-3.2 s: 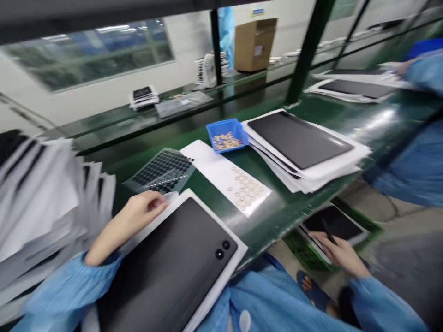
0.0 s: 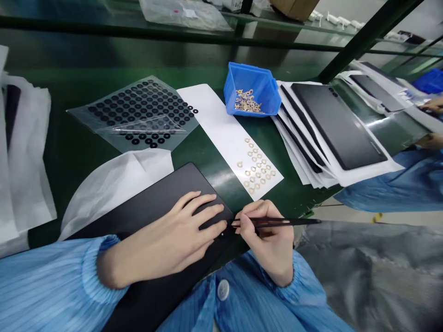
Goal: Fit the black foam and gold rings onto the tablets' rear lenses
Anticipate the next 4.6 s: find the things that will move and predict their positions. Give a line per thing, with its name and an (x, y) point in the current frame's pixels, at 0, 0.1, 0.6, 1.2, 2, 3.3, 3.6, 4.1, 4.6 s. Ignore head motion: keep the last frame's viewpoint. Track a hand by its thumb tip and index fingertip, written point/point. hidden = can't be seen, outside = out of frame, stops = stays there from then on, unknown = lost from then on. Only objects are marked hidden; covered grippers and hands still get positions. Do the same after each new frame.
black tweezers: (277, 222) (277, 221) (277, 221) (277, 219) (271, 214) (268, 213) (339, 123) (247, 76) (259, 62)
left hand: (213, 237)/(226, 228) (213, 237)/(226, 227) (213, 238)/(226, 227) (213, 237)/(226, 226) (212, 238)/(224, 228) (211, 236)/(225, 227) (209, 235)/(226, 226) (210, 235)/(226, 227) (200, 216)/(211, 208)
right hand: (240, 214)/(245, 222) (240, 214)/(246, 222) (240, 214)/(244, 222) (238, 213)/(243, 222) (237, 214)/(244, 225) (238, 218)/(242, 225) (276, 132)/(278, 139) (231, 91)/(238, 90) (244, 78)/(242, 84)

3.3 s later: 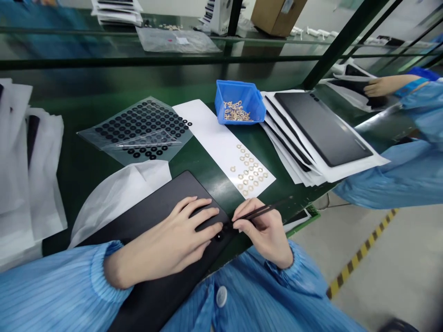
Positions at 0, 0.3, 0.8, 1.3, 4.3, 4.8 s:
black tablet with white protective sheet: (158, 244) (157, 250) (160, 248) (155, 261) (145, 269) (157, 281)
black tweezers: (260, 212) (308, 127) (234, 91) (242, 80) (205, 174) (226, 178)
left hand: (209, 237)/(222, 229) (206, 237)/(222, 228) (207, 237)/(222, 229) (197, 219)/(207, 211) outside unknown
right hand: (232, 218)/(236, 225) (257, 139)/(262, 144) (222, 105)/(227, 103) (231, 93)/(230, 99) (195, 185)/(212, 189) (229, 191)/(231, 194)

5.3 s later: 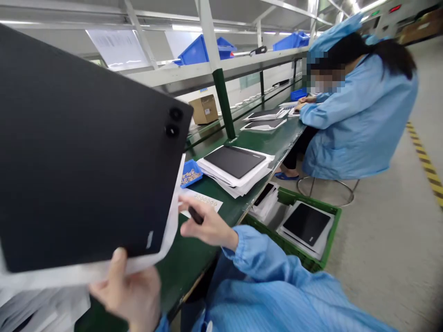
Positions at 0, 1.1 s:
black tablet with white protective sheet: (87, 161) (234, 156)
black tweezers: (195, 214) (265, 131)
left hand: (119, 241)/(111, 230) (232, 163)/(232, 167)
right hand: (171, 240)/(164, 209) (252, 129)/(253, 140)

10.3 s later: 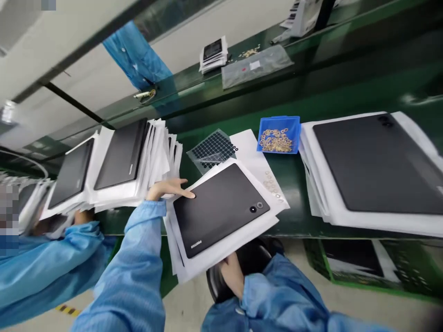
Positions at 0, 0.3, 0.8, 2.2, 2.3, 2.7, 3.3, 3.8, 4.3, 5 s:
black tweezers: hidden (318, 243) (305, 207) (284, 177) (287, 185) (274, 204) (271, 203) (272, 203) (279, 213) (276, 218)
bundle of black tablets with white sheets: (220, 209) (217, 214) (204, 213) (205, 210) stops
small gold ring: hidden hidden hidden (262, 183) (263, 191) (245, 211) stops
left hand: (199, 194)/(197, 185) (253, 194)/(260, 184) (238, 205)/(248, 198) (216, 224)/(234, 217) (216, 226)/(234, 216) (227, 230)/(244, 220) (228, 229)/(245, 220) (228, 229)/(244, 221) (232, 230)/(247, 213) (231, 236)/(245, 213)

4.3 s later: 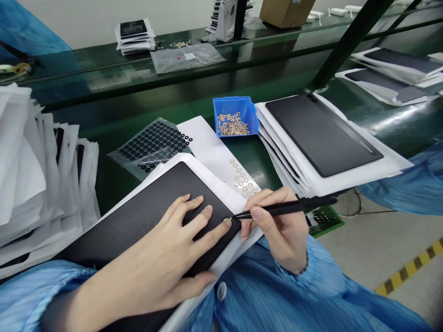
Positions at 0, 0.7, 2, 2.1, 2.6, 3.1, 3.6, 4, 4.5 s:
black tweezers: (285, 207) (285, 217) (171, 145) (167, 143) (170, 135) (167, 130) (148, 140) (151, 143) (150, 146)
bundle of black tablets with white sheets: (158, 244) (153, 251) (135, 275) (132, 276) (126, 276) stops
clear sheet of black foam rings: (152, 147) (152, 147) (152, 147) (152, 147) (154, 143) (152, 145) (154, 138) (155, 137) (154, 134)
left hand: (215, 266)/(230, 224) (215, 276)/(226, 225) (165, 250)/(177, 185) (162, 248)/(177, 185) (139, 157)/(137, 158) (131, 147)/(134, 148) (147, 148)/(151, 149) stops
right hand: (252, 208)/(259, 213) (249, 214)/(256, 218) (168, 146)/(168, 144) (166, 152)/(166, 150) (166, 140)/(169, 142) (162, 139)/(167, 140) (146, 147)/(152, 150) (150, 149)/(156, 154) (152, 153)/(156, 156)

